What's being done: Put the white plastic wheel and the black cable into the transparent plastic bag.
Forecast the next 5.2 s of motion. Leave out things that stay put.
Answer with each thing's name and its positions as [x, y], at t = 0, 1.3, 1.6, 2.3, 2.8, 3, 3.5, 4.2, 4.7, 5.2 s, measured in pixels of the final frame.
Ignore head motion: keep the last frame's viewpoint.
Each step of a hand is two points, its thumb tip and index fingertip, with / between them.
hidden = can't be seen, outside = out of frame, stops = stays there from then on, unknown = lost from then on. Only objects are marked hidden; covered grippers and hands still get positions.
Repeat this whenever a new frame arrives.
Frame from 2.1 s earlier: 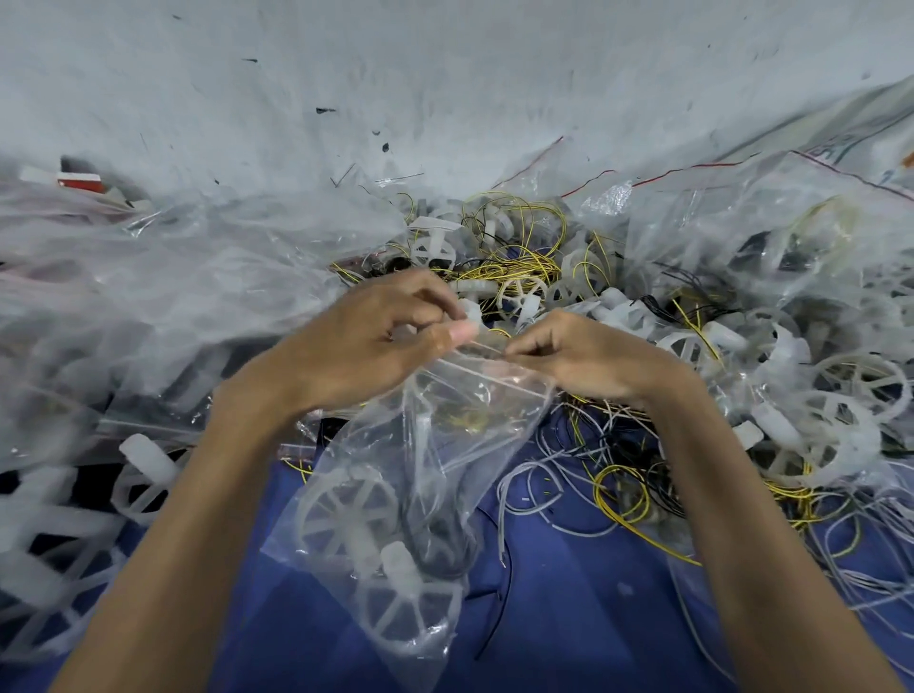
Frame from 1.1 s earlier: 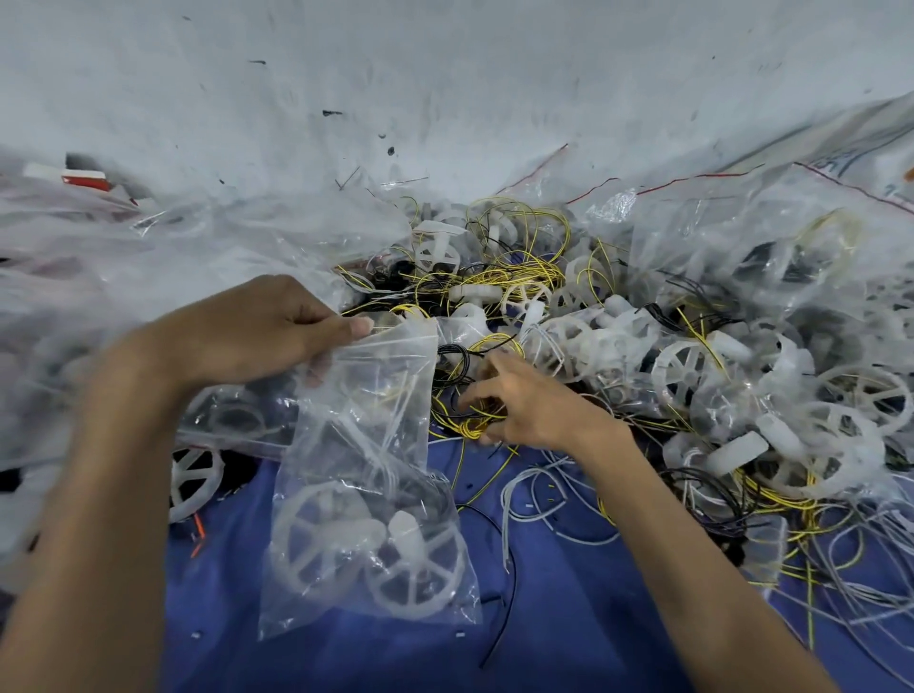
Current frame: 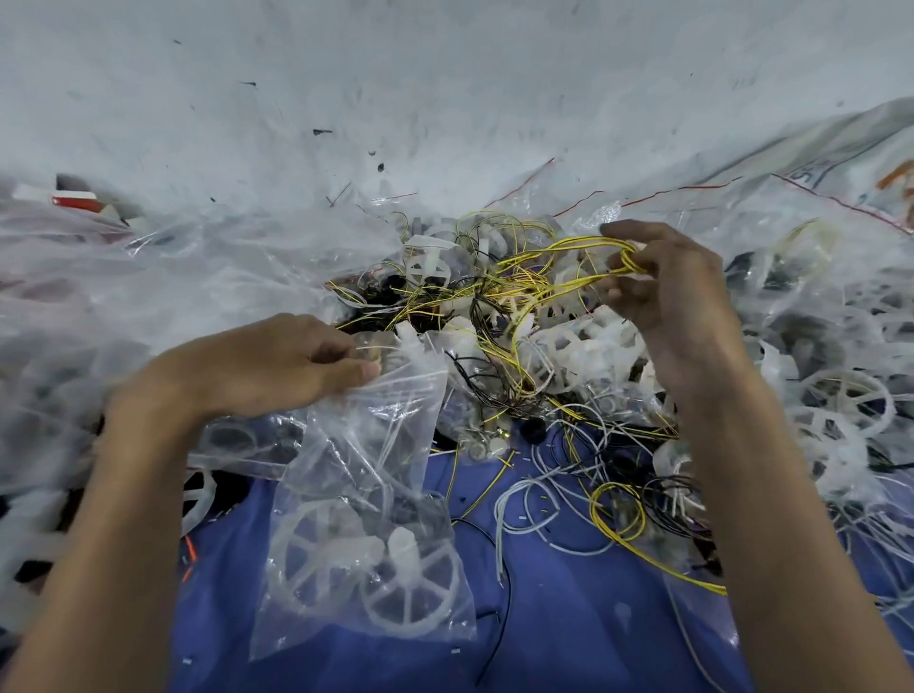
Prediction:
clear zip bag with white wheels: [368, 500] [379, 511] [372, 533] [385, 532] [400, 523] [398, 522] [397, 502] [355, 462] [293, 446] [332, 465]
coiled yellow cable: [571, 264] [552, 222] [452, 354] [449, 400] [421, 449] [423, 469] [410, 480] [368, 461] [304, 453] [344, 450]
left hand: [382, 366]/[326, 390] [429, 443]/[394, 376] [431, 446]/[422, 378] [425, 424]/[450, 356] [427, 359]/[463, 345] [418, 365]/[463, 352] [409, 373]/[433, 370] [282, 334]/[332, 318] [269, 314]/[324, 297] [400, 312]/[422, 294]
right hand: [631, 266]/[600, 231] [550, 240]/[554, 231] [406, 417]/[422, 427] [411, 397]/[392, 404] [416, 367]/[403, 385] [428, 412]/[412, 388] [444, 370]/[434, 380] [540, 409]/[511, 374] [530, 370]/[521, 360] [390, 452]/[390, 425]

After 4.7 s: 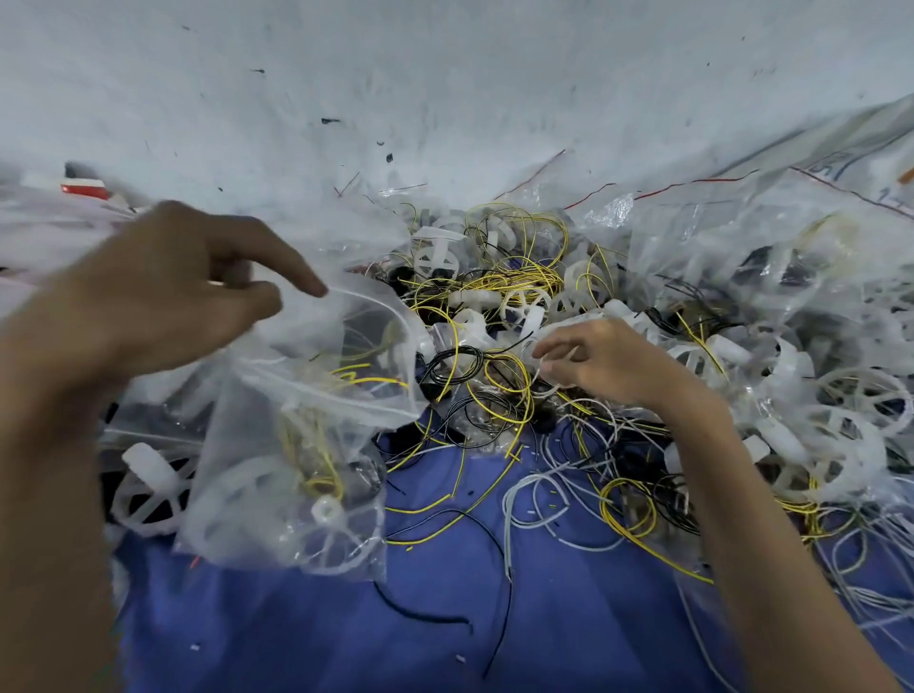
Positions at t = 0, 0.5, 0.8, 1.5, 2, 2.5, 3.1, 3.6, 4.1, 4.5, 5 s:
clear zip bag with white wheels: [303, 436] [336, 457] [416, 420] [433, 415] [375, 409] [382, 502] [387, 511] [385, 510] [395, 501] [413, 508] [413, 508]
coiled yellow cable: [314, 443] [352, 442] [435, 412] [441, 426] [368, 419] [430, 485] [429, 480] [435, 479] [445, 484] [452, 487] [452, 487]
small clear bag of metal parts: hidden hidden hidden hidden hidden hidden hidden [638, 384] [617, 328] [498, 322] [505, 313]
left hand: [278, 301]/[334, 285] [410, 303]/[432, 285] [398, 457]/[378, 445] [364, 431]/[352, 423] [279, 429]/[273, 401] [361, 386]/[352, 379] [489, 369]/[494, 361] [425, 398]/[383, 412] [450, 400]/[452, 407] [523, 316]/[492, 307] [513, 236]/[536, 261]
right hand: [541, 364]/[531, 353] [399, 444]/[398, 417] [493, 308]/[475, 334] [528, 338]/[522, 355] [505, 414]/[493, 419] [489, 357]/[484, 398] [473, 429]/[491, 437] [641, 395]/[636, 365] [636, 288]/[640, 278] [529, 287]/[524, 244] [490, 325]/[478, 288]

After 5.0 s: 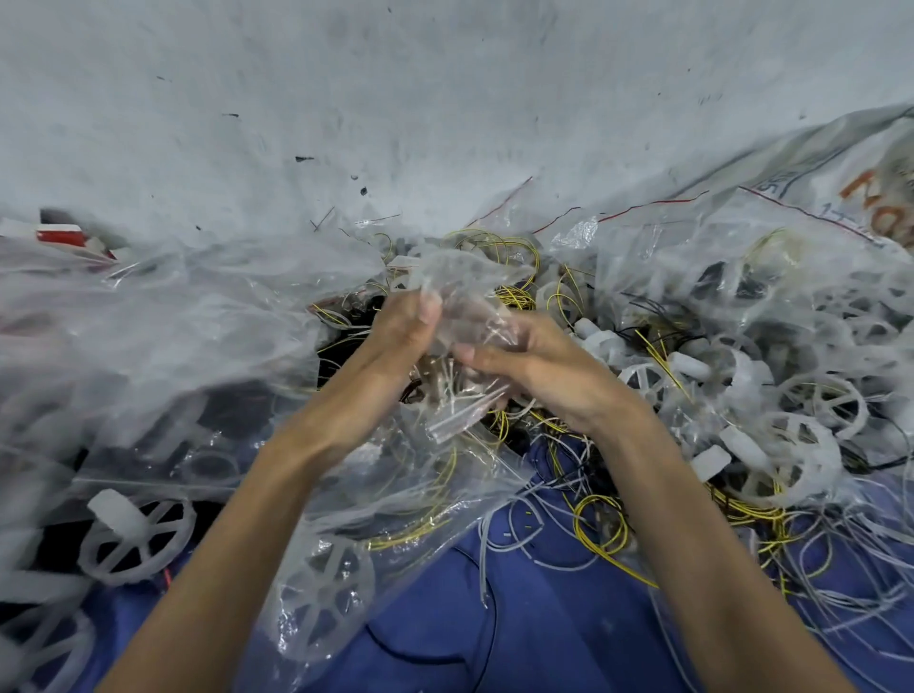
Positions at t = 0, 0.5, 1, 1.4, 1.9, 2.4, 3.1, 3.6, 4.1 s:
clear zip bag with white wheels: [383, 536] [381, 528] [364, 528] [360, 540] [379, 525] [373, 511] [358, 532] [365, 492] [333, 418]
coiled yellow cable: [426, 514] [430, 510] [429, 529] [407, 537] [410, 545] [411, 551] [411, 478] [411, 443] [340, 396]
small clear bag of metal parts: [464, 343] [534, 303] [501, 320] [512, 323] [471, 384] [444, 433] [410, 507] [384, 524] [355, 448]
left hand: [457, 275]/[492, 292] [456, 426]/[442, 437] [417, 427]/[404, 439] [442, 409]/[432, 424] [472, 363]/[460, 377] [485, 350]/[477, 366] [477, 343]/[470, 356] [371, 296]/[364, 340] [373, 237]/[337, 261]
right hand: [453, 353]/[440, 319] [489, 332]/[496, 314] [449, 343]/[459, 310] [471, 337]/[471, 334] [432, 399]/[439, 417] [451, 426]/[487, 468] [467, 423]/[449, 412] [473, 368]/[474, 373] [466, 323]/[476, 262]

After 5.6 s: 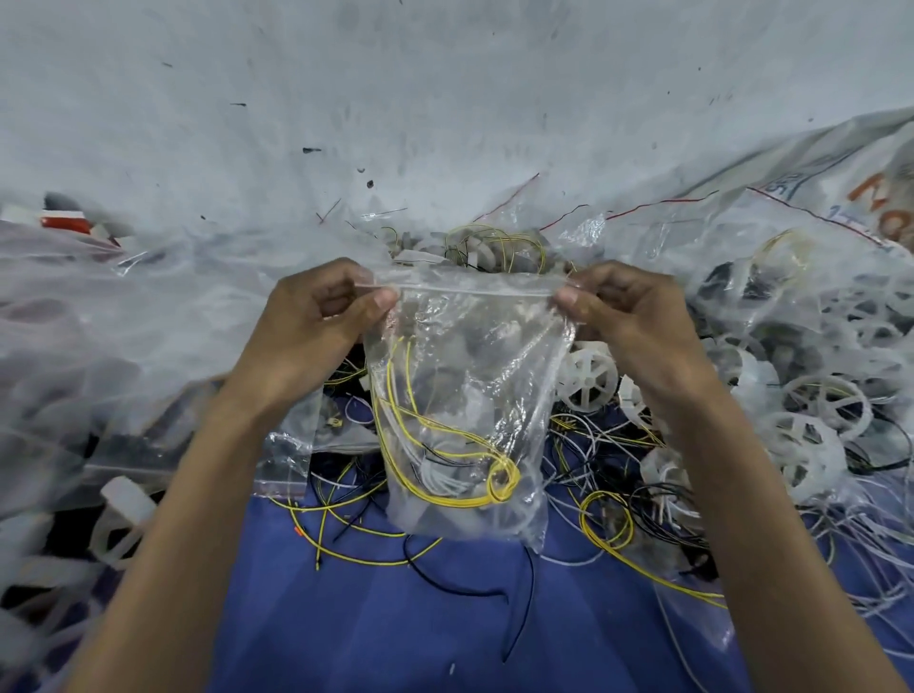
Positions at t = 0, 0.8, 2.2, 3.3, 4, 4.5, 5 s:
clear zip bag with white wheels: [464, 407] [467, 401] [476, 415] [477, 417] [474, 392] [524, 344] [724, 295]
coiled yellow cable: [446, 457] [449, 458] [454, 472] [452, 468] [454, 441] [519, 366] [627, 314]
small clear bag of metal parts: [464, 414] [463, 416] [480, 411] [484, 395] [482, 392] hidden hidden
left hand: [396, 290]/[386, 307] [387, 282]/[382, 297] [466, 324]/[459, 321] [453, 309]/[464, 304] [456, 345]/[438, 322] [449, 288]/[450, 294] [292, 393]/[245, 365]
right hand: [557, 294]/[557, 300] [573, 288]/[568, 305] [514, 325]/[515, 317] [525, 311]/[524, 316] [573, 287]/[574, 283] [510, 388]/[532, 298] [695, 274]/[709, 225]

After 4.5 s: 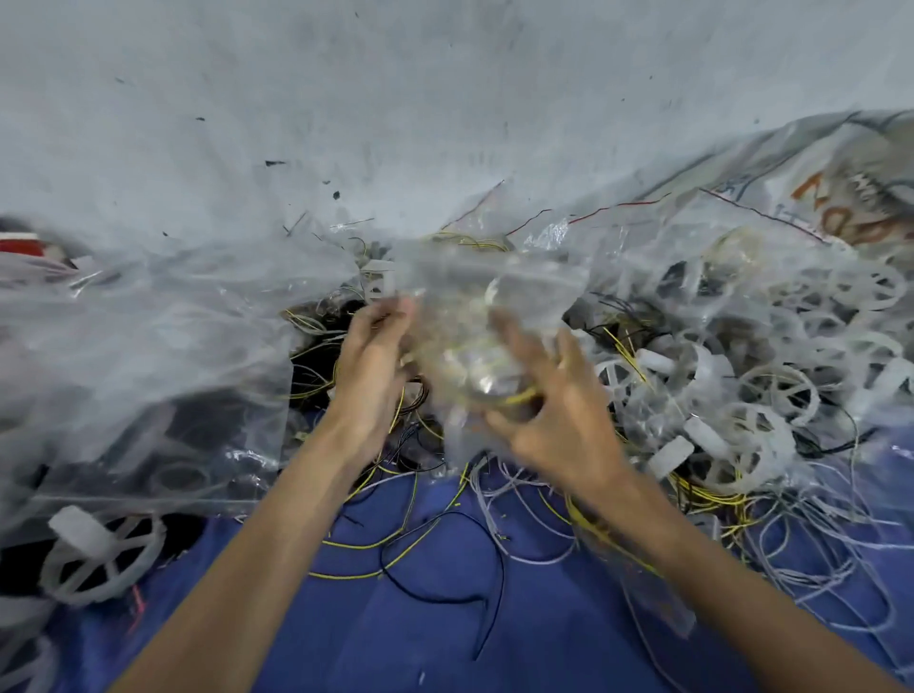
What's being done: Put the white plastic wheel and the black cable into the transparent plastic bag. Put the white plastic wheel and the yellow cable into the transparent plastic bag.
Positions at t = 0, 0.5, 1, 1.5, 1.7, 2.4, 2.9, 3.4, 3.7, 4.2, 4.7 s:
clear zip bag with white wheels: [486, 350] [678, 296] stops
coiled yellow cable: [486, 372] [588, 317] [682, 266] stops
clear zip bag with red strip: [186, 450] [186, 450] [223, 438] [335, 386] [322, 388] [363, 460] [346, 467] [373, 461] [373, 445] [377, 438] [388, 426]
white plastic spoked wheel: hidden [508, 370] [508, 370] [508, 370] [508, 370] hidden hidden [513, 369] [519, 371] [556, 285] [515, 280]
left hand: [408, 299]/[410, 305] [259, 410]/[208, 384] [209, 389]/[223, 376] [326, 365]/[292, 355] [418, 449]/[381, 446] [439, 346]/[397, 387] [359, 384]/[373, 381] [398, 425]/[389, 367] [380, 416]/[378, 356] [397, 406]/[391, 341] [392, 383]/[403, 311]
right hand: [471, 394]/[486, 306] [651, 275]/[661, 227] [545, 274]/[547, 274] [367, 453]/[363, 464] [398, 428]/[399, 446] [412, 378]/[409, 373] [451, 406]/[460, 394] [492, 412]/[503, 365] [498, 384]/[505, 364] [513, 308]/[557, 251] [555, 248]/[472, 291]

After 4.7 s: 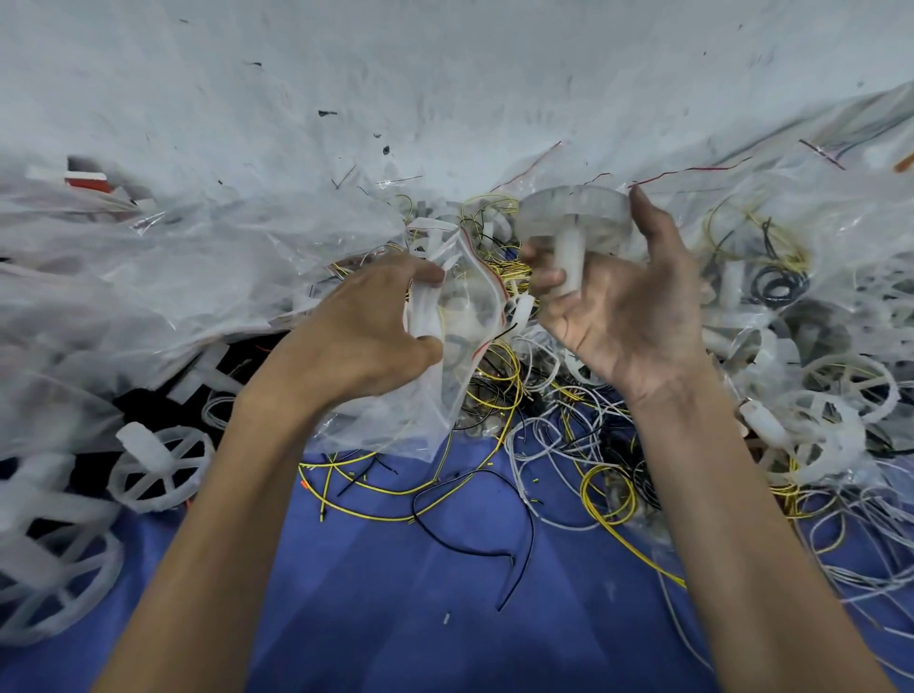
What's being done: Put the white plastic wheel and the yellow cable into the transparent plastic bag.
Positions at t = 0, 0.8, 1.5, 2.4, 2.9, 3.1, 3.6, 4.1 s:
clear zip bag with red strip: [428, 372] [435, 402] [426, 381] [376, 330] [411, 411] [417, 403] [418, 405] [446, 408]
white plastic spoked wheel: [574, 229] [492, 303] [369, 422] [348, 401] [404, 491] [402, 488] [400, 490] [411, 483]
white plastic spoked wheel: [583, 363] [583, 363] [583, 363] [571, 328] [547, 247] [533, 217] [505, 217] [511, 254]
left hand: [435, 330]/[451, 258] [490, 340]/[528, 287] [442, 325]/[467, 272] [366, 240]/[382, 226] [448, 331]/[444, 303] [467, 304]/[495, 300] [469, 264]/[446, 279] [506, 305]/[480, 305]
right hand: [625, 192]/[526, 239] [447, 385]/[440, 386] [549, 309]/[554, 280] [543, 316]/[583, 316] [584, 192]/[526, 224] [591, 167]/[501, 198] [561, 174]/[482, 211] [555, 222]/[489, 263]

